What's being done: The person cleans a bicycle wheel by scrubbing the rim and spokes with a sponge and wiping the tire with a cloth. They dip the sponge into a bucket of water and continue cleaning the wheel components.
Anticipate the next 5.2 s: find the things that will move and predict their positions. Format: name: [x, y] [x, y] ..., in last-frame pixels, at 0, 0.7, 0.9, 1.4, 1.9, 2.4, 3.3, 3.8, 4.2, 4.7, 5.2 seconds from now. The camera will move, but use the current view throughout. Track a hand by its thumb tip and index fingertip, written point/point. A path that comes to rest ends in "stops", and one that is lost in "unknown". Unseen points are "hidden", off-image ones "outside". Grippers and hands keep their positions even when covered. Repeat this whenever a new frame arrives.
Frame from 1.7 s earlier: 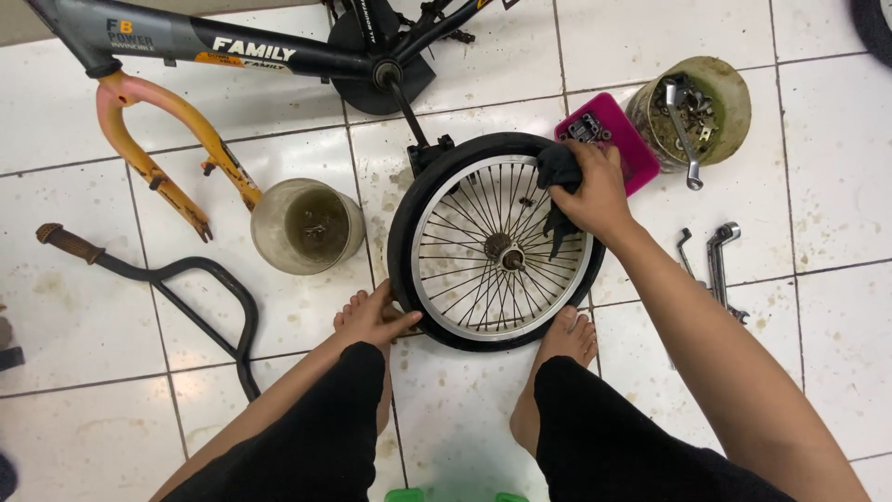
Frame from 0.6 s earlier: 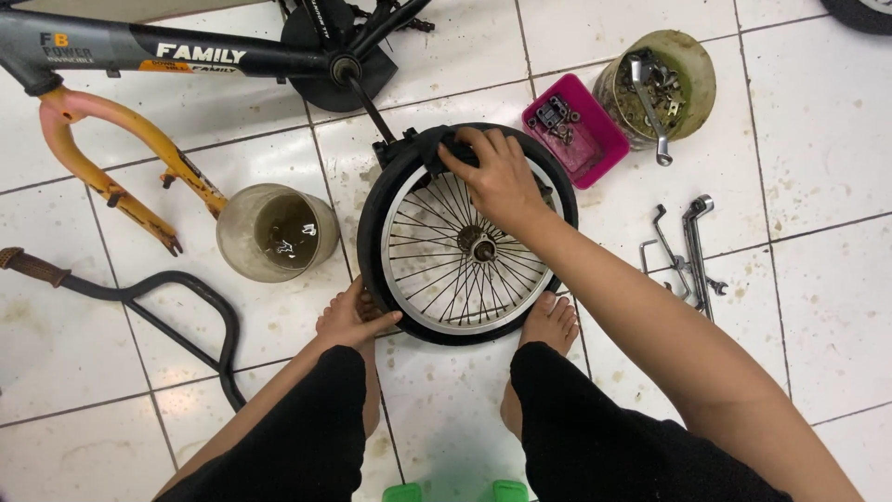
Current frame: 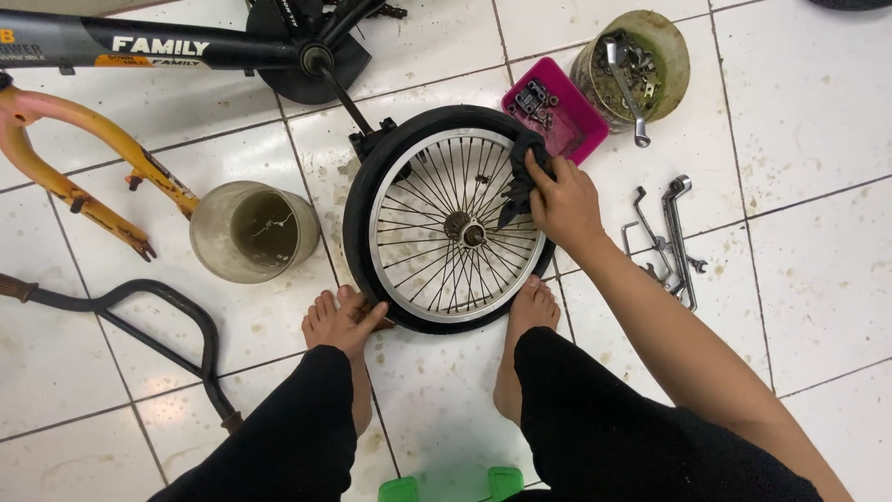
dark cloth: [525, 167] [431, 194] [425, 245] [397, 289] [401, 312] [476, 307] [493, 148] [535, 213] [517, 259] [446, 353] [513, 304]
left hand: [387, 301]/[373, 301] [387, 309]/[372, 306] [380, 310]/[370, 309] [368, 302]/[366, 297] [368, 305]/[365, 297] [377, 311]/[372, 300] [380, 306]/[362, 298] stops
right hand: [538, 185]/[523, 156] [406, 231]/[383, 205] [403, 293]/[379, 269] [426, 309]/[394, 292] [423, 327]/[398, 316] [486, 329]/[476, 324] [500, 178]/[486, 132] [536, 242]/[543, 206] [515, 296]/[527, 275] [474, 352]/[481, 328] [524, 309]/[525, 290]

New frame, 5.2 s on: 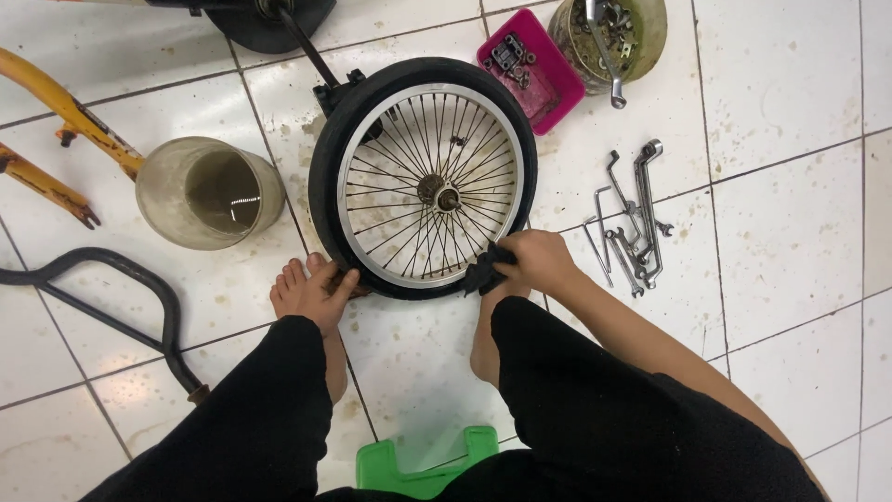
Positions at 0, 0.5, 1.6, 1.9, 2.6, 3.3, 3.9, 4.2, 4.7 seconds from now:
dark cloth: [486, 269] [444, 291] [433, 300] [373, 266] [455, 72] [381, 132] [376, 160] [382, 124] [430, 99]
left hand: [356, 274]/[345, 277] [349, 269]/[336, 272] [354, 273]/[342, 267] [342, 271]/[335, 261] [349, 277]/[340, 256] [348, 272]/[338, 267] [346, 270]/[338, 259] [348, 269]/[332, 252] [349, 191]/[298, 152]
right hand: [498, 274]/[498, 255] [454, 291]/[461, 278] [440, 295]/[461, 288] [362, 255]/[375, 247] [448, 108]/[452, 85] [366, 201]/[348, 166] [360, 232]/[343, 209] [386, 183]/[370, 153] [431, 152]/[419, 122]

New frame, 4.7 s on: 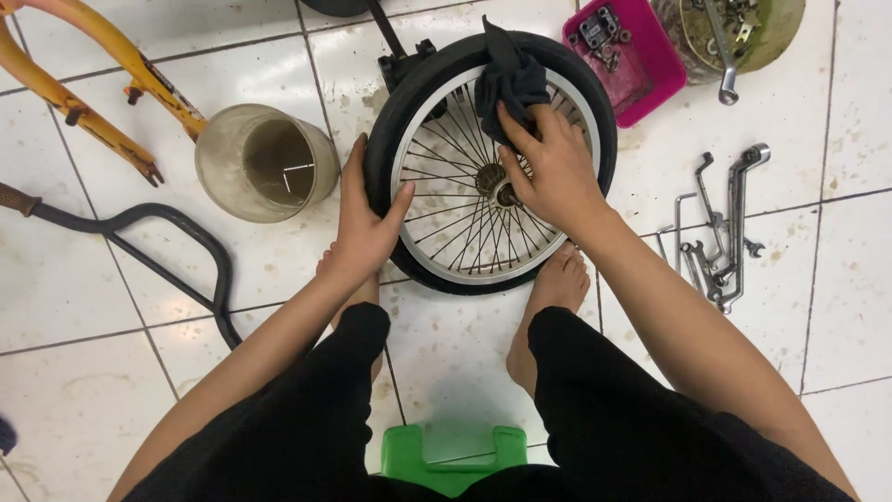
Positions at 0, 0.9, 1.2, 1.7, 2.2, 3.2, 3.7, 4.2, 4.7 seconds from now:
dark cloth: [509, 84] [507, 82] [508, 83] [509, 84] [509, 81] [450, 84] [536, 53] [518, 55] [613, 146]
left hand: [408, 183]/[358, 135] [401, 146]/[378, 103] [401, 147]/[380, 104] [398, 151]/[378, 102] [397, 156]/[382, 102] [394, 161]/[379, 105] [389, 149]/[386, 128] stops
right hand: [502, 145]/[493, 110] [505, 150]/[499, 111] [504, 149]/[499, 111] [505, 151]/[500, 111] [504, 150]/[499, 111] [439, 152]/[419, 128] [494, 127]/[494, 84] [487, 128]/[487, 90] [580, 194]/[589, 158]

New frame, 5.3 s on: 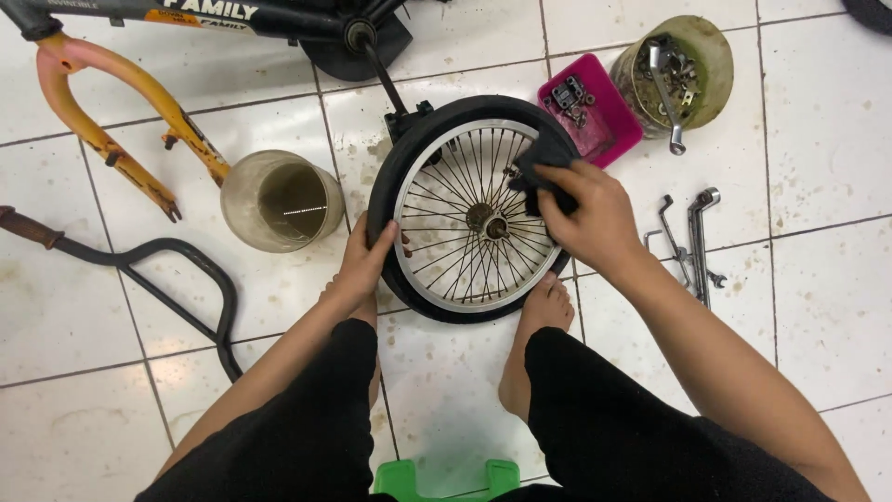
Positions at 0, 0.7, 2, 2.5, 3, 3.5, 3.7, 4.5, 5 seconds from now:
dark cloth: [545, 165] [507, 134] [624, 299] [645, 415] stops
translucent plastic water bucket: [282, 201] [282, 201] [280, 211] [266, 245] [449, 292] [549, 375] [569, 378] [495, 337] [504, 345]
left hand: [406, 217]/[389, 209] [436, 244]/[412, 247] [254, 259]/[235, 238] [168, 338]/[202, 290] outside/[353, 367] outside/[496, 404] outside/[503, 413] [456, 459]/[442, 365] [464, 465]/[454, 359]
right hand: [537, 200]/[532, 179] [489, 184]/[479, 157] [640, 325]/[642, 310] outside outside [496, 383]/[505, 337] [496, 370]/[495, 331] [462, 421]/[465, 364] [473, 401]/[490, 370]

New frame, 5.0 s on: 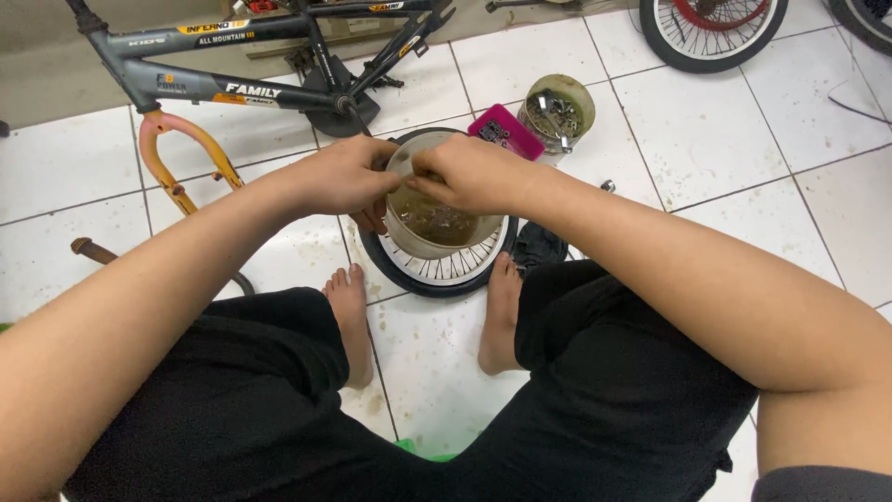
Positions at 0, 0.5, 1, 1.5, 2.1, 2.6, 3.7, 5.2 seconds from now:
translucent plastic water bucket: [438, 197] [440, 200] [439, 198] [442, 198] [438, 197] [431, 195] [419, 197] [296, 185]
left hand: [404, 184]/[402, 171] [404, 187]/[404, 179] [406, 181]/[398, 170] [400, 188]/[408, 178] [394, 186]/[405, 175] [397, 183]/[394, 168] [395, 183]/[388, 176] [262, 198]/[254, 188]
right hand: [412, 183]/[424, 187] [412, 176]/[434, 195] [411, 156]/[442, 195] [403, 162]/[438, 199] [406, 163]/[428, 196] [409, 165]/[416, 189] [445, 200]/[427, 194] [478, 206]/[468, 194]

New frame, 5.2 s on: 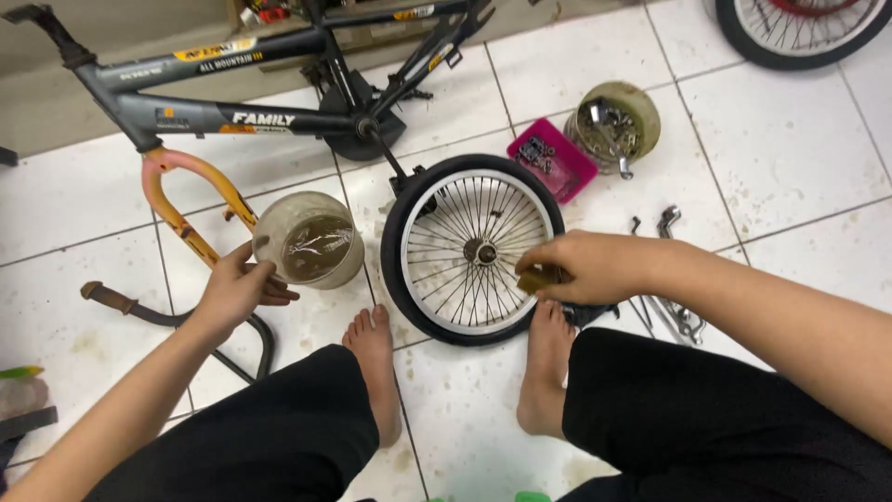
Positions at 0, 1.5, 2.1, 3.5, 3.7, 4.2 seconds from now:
small yellow-brown sponge: [537, 279] [422, 196] [439, 179] [479, 169] [422, 200] [458, 170]
left hand: [269, 266]/[261, 247] [404, 300]/[385, 293] [405, 314]/[387, 293] [411, 314]/[390, 297] [415, 315]/[393, 300] [423, 316]/[403, 302]
right hand: [529, 290]/[515, 265] [417, 206]/[411, 197] [443, 187]/[437, 187] [483, 177]/[473, 171] [432, 209]/[417, 203] [461, 177]/[452, 178]

